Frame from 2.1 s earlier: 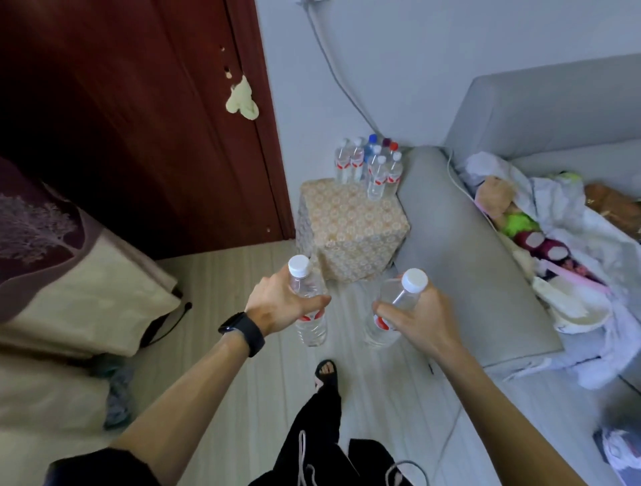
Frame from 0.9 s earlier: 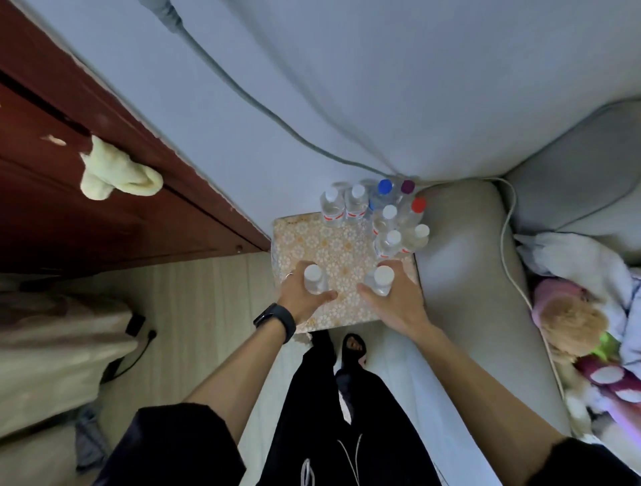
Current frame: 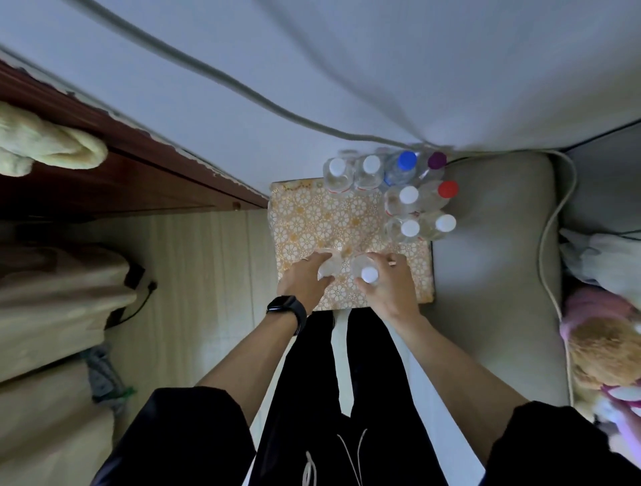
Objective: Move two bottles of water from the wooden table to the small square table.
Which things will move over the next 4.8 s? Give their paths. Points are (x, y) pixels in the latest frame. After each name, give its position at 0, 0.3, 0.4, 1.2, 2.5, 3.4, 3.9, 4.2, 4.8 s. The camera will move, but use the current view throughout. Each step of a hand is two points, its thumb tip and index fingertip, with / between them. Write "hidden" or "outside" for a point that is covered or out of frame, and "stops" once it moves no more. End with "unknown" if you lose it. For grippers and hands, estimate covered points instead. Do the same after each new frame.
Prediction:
small white-capped water bottle: (329, 268) (328, 264) (332, 264) (339, 197) (299, 437) hidden hidden hidden hidden
small white-capped water bottle: (365, 270) (367, 270) (367, 269) (366, 198) (337, 441) hidden hidden hidden hidden
left hand: (333, 275)/(329, 253) (327, 272)/(322, 257) (332, 268)/(324, 253) (346, 204)/(336, 191) outside unknown
right hand: (356, 282)/(366, 261) (361, 279)/(372, 261) (365, 275)/(371, 260) (367, 203)/(376, 188) outside unknown

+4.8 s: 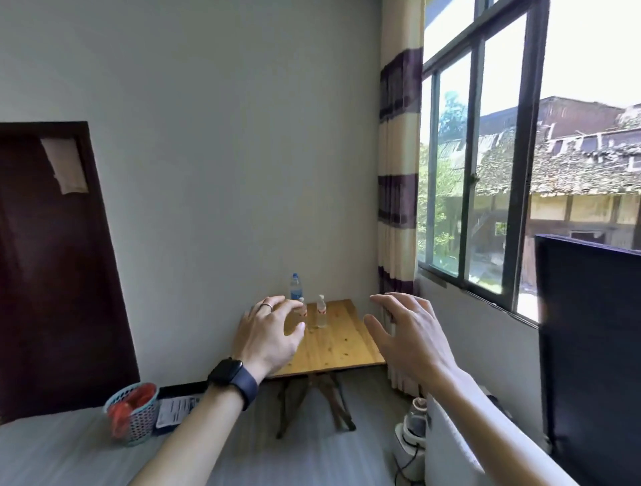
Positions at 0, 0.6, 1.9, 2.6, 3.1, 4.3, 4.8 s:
small white-capped water bottle: (301, 313) (301, 313) (301, 313) (303, 311) (300, 319) (300, 336) (302, 334)
small white-capped water bottle: (322, 312) (322, 312) (322, 312) (321, 311) (320, 317) (317, 337) (324, 335)
left hand: (301, 323)/(302, 305) (303, 267)/(301, 259) (298, 289)/(296, 287) (304, 298)/(302, 297) (301, 305)/(299, 304) (305, 321)/(300, 318) (307, 320)/(303, 316)
right hand: (367, 317)/(369, 296) (350, 253)/(352, 242) (320, 283)/(321, 281) (317, 295)/(321, 293) (317, 300)/(321, 301) (306, 320)/(312, 317) (314, 317)/(320, 314)

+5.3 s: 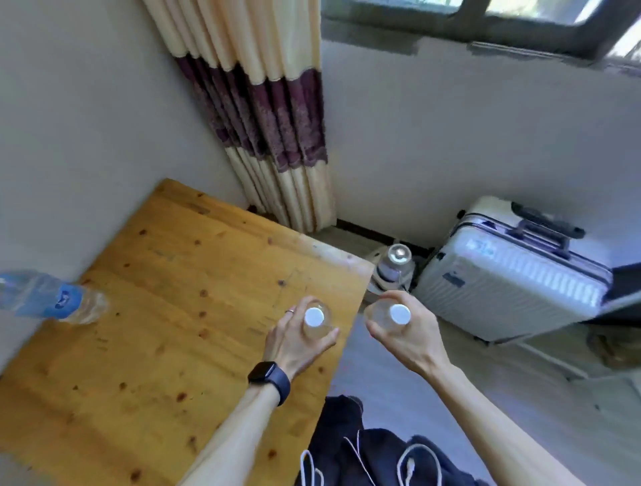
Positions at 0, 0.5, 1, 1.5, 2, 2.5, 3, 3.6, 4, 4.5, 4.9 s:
small white-capped water bottle: (317, 320) (618, 424) outside hidden hidden hidden hidden hidden hidden hidden hidden
small white-capped water bottle: (388, 316) outside outside hidden hidden hidden hidden hidden hidden hidden hidden
left hand: (340, 330)/(320, 302) outside/(625, 400) outside unknown
right hand: (368, 324)/(379, 299) outside outside unknown

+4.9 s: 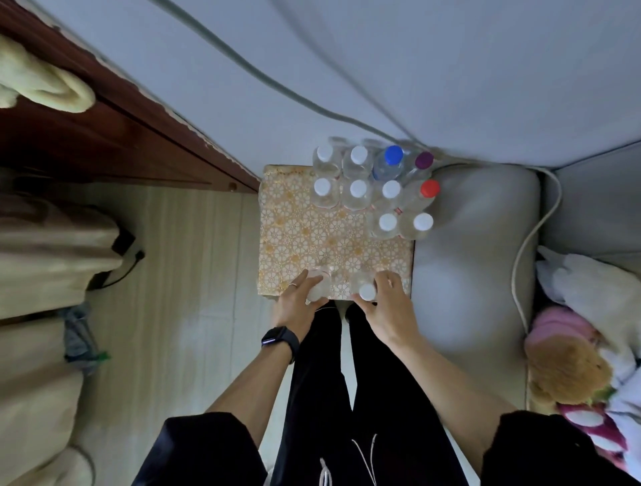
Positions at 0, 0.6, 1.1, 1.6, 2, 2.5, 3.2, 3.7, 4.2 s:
small white-capped water bottle: (319, 285) (317, 280) (321, 230) (324, 224) (325, 219) (327, 218) (326, 226) stops
small white-capped water bottle: (365, 288) (362, 281) (351, 234) (350, 227) (352, 221) (353, 221) (356, 229) stops
left hand: (325, 297)/(322, 276) (320, 292)/(313, 274) (323, 248)/(316, 230) (329, 232)/(322, 220) (329, 226)/(322, 214) (323, 232)/(325, 211) (320, 222)/(324, 184) (282, 106)/outside outside
right hand: (356, 295)/(374, 282) (360, 285)/(370, 270) (345, 239)/(362, 230) (344, 231)/(361, 221) (344, 221)/(361, 214) (349, 226)/(362, 211) (358, 224)/(363, 203) (425, 111)/(425, 66) outside

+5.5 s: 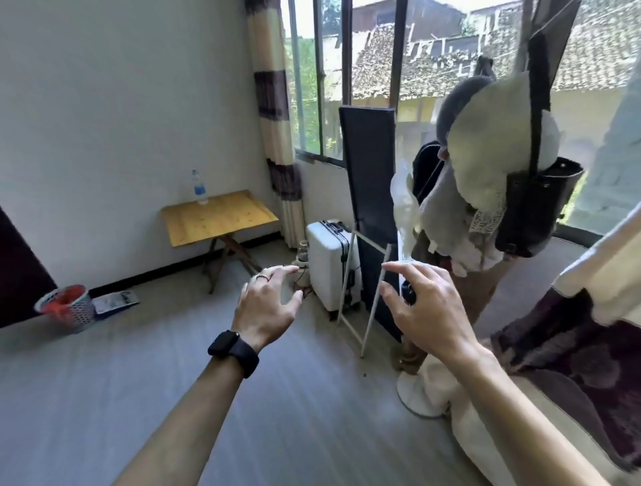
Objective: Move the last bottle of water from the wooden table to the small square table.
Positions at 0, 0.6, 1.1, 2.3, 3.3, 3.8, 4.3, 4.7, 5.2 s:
left hand: (299, 292)/(296, 268) (201, 237)/(195, 223) (160, 212)/(156, 204) (93, 185)/(92, 180) (123, 182)/(126, 181) (159, 173)/(162, 172) (185, 169)/(188, 168) (193, 176)/(197, 173) (193, 176)/(195, 172)
right hand: (383, 286)/(384, 263) (262, 221)/(260, 208) (209, 195)/(207, 186) (126, 175)/(127, 171) (141, 175)/(145, 175) (167, 173)/(173, 173) (182, 178)/(191, 176) (188, 184)/(201, 184) (188, 182)/(199, 181)

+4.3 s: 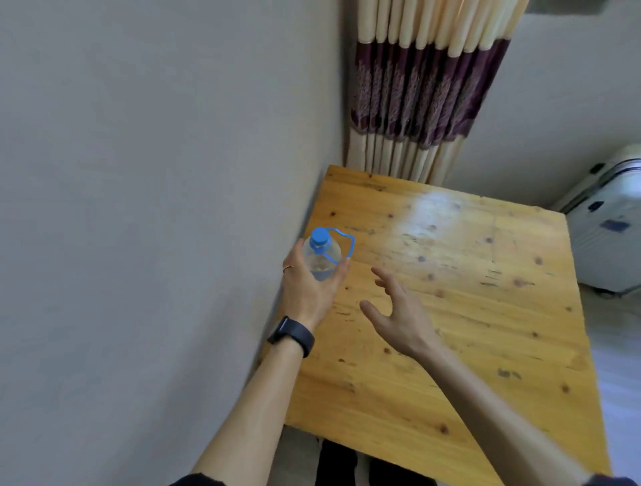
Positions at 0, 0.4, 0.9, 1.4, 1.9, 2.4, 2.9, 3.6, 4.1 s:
large blue-capped water bottle: (322, 256) (320, 265) (304, 268) (408, 293) outside outside outside hidden hidden
left hand: (349, 260)/(309, 239) (345, 253)/(324, 228) (336, 254)/(322, 232) (446, 291)/(428, 264) outside unknown
right hand: (362, 303)/(373, 268) (328, 290)/(345, 249) (308, 277)/(324, 244) (410, 314)/(432, 279) outside outside unknown

